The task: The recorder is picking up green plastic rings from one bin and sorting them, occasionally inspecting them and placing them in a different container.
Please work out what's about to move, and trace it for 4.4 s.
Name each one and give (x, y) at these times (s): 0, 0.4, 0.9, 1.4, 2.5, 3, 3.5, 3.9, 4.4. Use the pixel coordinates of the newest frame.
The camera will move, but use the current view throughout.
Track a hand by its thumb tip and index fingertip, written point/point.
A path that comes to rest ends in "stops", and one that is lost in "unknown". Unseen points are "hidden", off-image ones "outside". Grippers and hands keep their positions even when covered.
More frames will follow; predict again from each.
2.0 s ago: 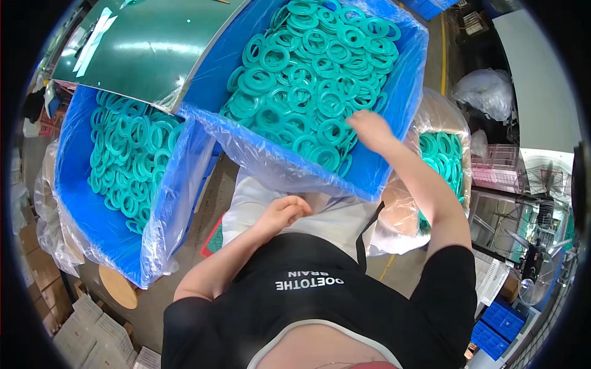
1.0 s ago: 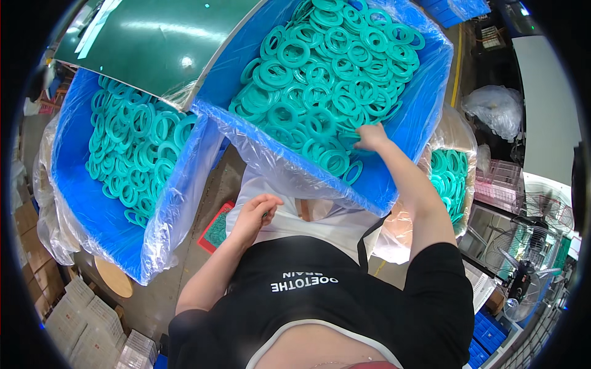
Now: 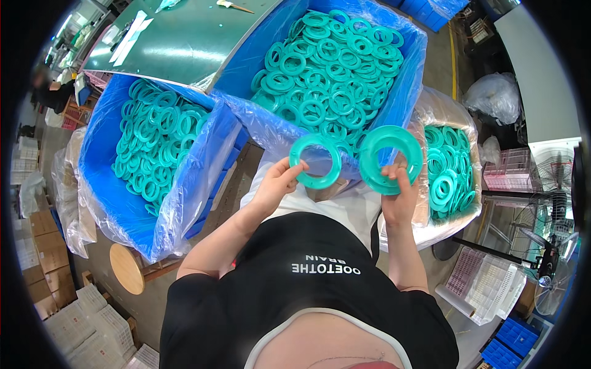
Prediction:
stack of green plastic rings: (391, 160) (353, 181) (357, 187) (433, 186) (362, 177) (363, 183) (390, 179) (422, 185) (371, 175)
green plastic ring: (315, 161) (334, 175) (335, 206) (444, 167) hidden hidden hidden hidden hidden
green plastic ring: hidden hidden hidden hidden (332, 199) (336, 207) (365, 192) hidden hidden
left hand: (299, 166)/(305, 167) (328, 192)/(332, 190) (328, 193)/(326, 195) (315, 165)/(320, 171) (330, 174)/(331, 191) (332, 192)/(330, 190) (321, 161)/(323, 168) (324, 180)/(329, 182) (329, 176)/(329, 180)
right hand: (390, 173)/(391, 170) (356, 186)/(355, 178) (353, 199)/(351, 193) (436, 187)/(437, 184) (355, 195)/(358, 193) (356, 200)/(358, 198) (392, 186)/(390, 184) (434, 187)/(423, 186) (371, 175)/(366, 175)

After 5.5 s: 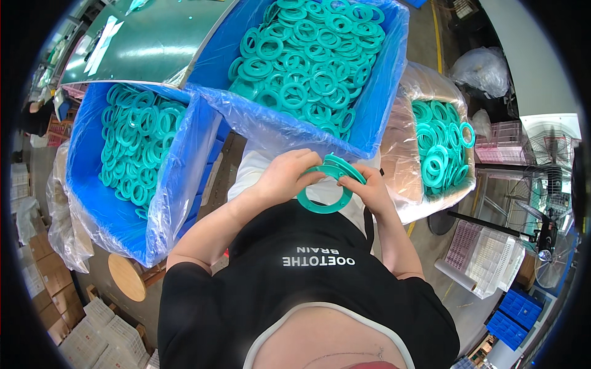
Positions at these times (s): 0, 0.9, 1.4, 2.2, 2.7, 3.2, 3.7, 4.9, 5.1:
stack of green plastic rings: (344, 169) (352, 166) (339, 171) (415, 162) (332, 168) (332, 158) (329, 162) hidden hidden
left hand: (320, 174)/(314, 170) (314, 157)/(319, 159) (323, 177)/(322, 187) (299, 137)/(297, 154) (319, 158)/(323, 172) (308, 156)/(317, 165) (304, 153)/(299, 152) (218, 208)/(221, 205) (182, 81)/(180, 63)
right hand: (341, 179)/(339, 180) (388, 151)/(359, 165) (358, 161)/(343, 176) (431, 162)/(421, 160) (334, 194)/(343, 176) (343, 174)/(339, 174) (337, 182)/(334, 180) (333, 109)/(330, 112) (302, 100)/(302, 103)

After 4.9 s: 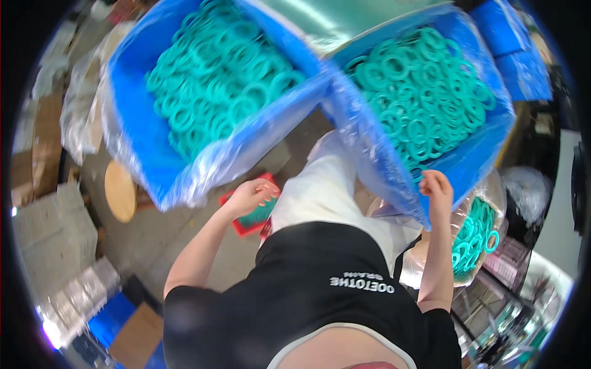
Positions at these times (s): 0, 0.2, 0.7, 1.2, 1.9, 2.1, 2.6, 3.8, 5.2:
bunch of green plastic rings: hidden hidden (366, 77) (381, 80) (347, 91) (338, 86) (340, 95) (451, 150) (416, 253)
green plastic ring: hidden hidden hidden hidden hidden hidden hidden (422, 122) (401, 222)
left hand: (268, 190)/(273, 188) (339, 58)/(351, 38) (345, 39)/(364, 13) (345, 38)/(363, 13) unknown
right hand: (430, 174)/(425, 173) (407, 144)/(403, 145) (359, 94)/(369, 79) (364, 86)/(374, 82) (351, 90)/(365, 80) (343, 83)/(357, 76) (346, 91)/(353, 79) (446, 132)/(439, 119) (412, 233)/(412, 226)

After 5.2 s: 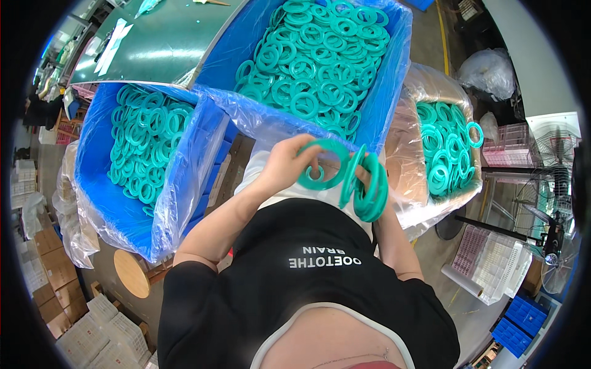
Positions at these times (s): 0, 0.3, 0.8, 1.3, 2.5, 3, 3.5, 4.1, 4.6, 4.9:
bunch of green plastic rings: (368, 186) (369, 199) (369, 202) (371, 208) (384, 193) (382, 198) (383, 211) (432, 199) (380, 200) (386, 201)
green plastic ring: (322, 164) (332, 159) (336, 170) (332, 180) hidden hidden hidden hidden hidden hidden
green plastic ring: hidden hidden hidden hidden hidden hidden hidden hidden (352, 166) (341, 178)
left hand: (317, 157)/(320, 156) (313, 156)/(323, 162) (322, 171)/(332, 171) (318, 167)/(319, 171) (331, 167)/(331, 181) (327, 190)/(331, 180) (327, 174)/(329, 182) (324, 161)/(329, 169) (333, 170)/(340, 169) (324, 161)/(332, 173)
right hand: (348, 169)/(348, 164) (352, 176)/(351, 182) (356, 178)/(354, 179) (354, 186)/(357, 183) (368, 169)/(363, 161) (366, 182)/(365, 171) (364, 189)/(369, 173) (431, 182)/(431, 176) (373, 169)/(367, 170) (367, 177)/(361, 178)

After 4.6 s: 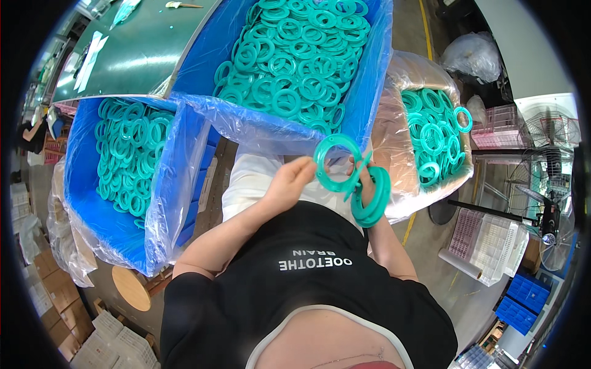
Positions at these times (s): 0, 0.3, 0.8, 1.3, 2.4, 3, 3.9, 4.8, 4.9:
bunch of green plastic rings: (369, 195) (376, 197) (364, 209) (375, 213) (374, 194) (372, 209) (383, 192) (363, 205) (365, 205)
green plastic ring: (338, 162) (327, 176) (330, 169) (346, 167) hidden hidden hidden hidden hidden
green plastic ring: hidden hidden hidden hidden (365, 172) (334, 181) hidden hidden hidden
green plastic ring: hidden hidden hidden hidden hidden hidden hidden (325, 152) (334, 164)
left hand: (318, 169)/(325, 168) (308, 161)/(318, 172) (309, 167)/(312, 172) (322, 166)/(321, 156) (336, 185)/(343, 176) (321, 169)/(324, 177) (325, 174)/(332, 172) (312, 168)/(315, 167) (316, 172)/(320, 169)
right hand: (360, 164)/(354, 165) (354, 174)/(348, 175) (350, 179)/(352, 182) (365, 180)/(367, 184) (369, 163)/(363, 168) (352, 180)/(348, 187) (376, 163)/(372, 164) (353, 175)/(337, 171) (352, 174)/(341, 175)

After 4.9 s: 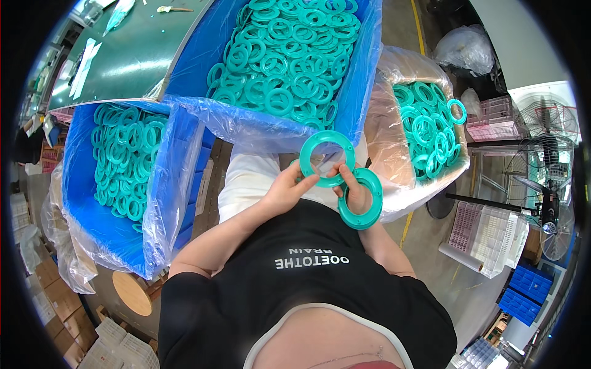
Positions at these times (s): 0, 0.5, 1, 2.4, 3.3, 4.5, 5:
bunch of green plastic rings: (360, 198) (366, 202) (408, 187) (358, 200) (406, 176) (354, 200) (364, 200)
green plastic ring: (327, 159) (320, 184) (396, 143) hidden hidden hidden hidden
left hand: (310, 167)/(313, 165) (311, 171)/(308, 173) (290, 140)/(295, 145) (313, 170)/(319, 167) (309, 174)/(307, 185) (313, 161)/(318, 162) (314, 166)/(324, 167)
right hand: (345, 168)/(334, 170) (338, 181)/(332, 185) (402, 156)/(394, 153) (336, 168)/(330, 173) (396, 148)/(390, 150) (343, 162)/(340, 169) (354, 165)/(354, 170)

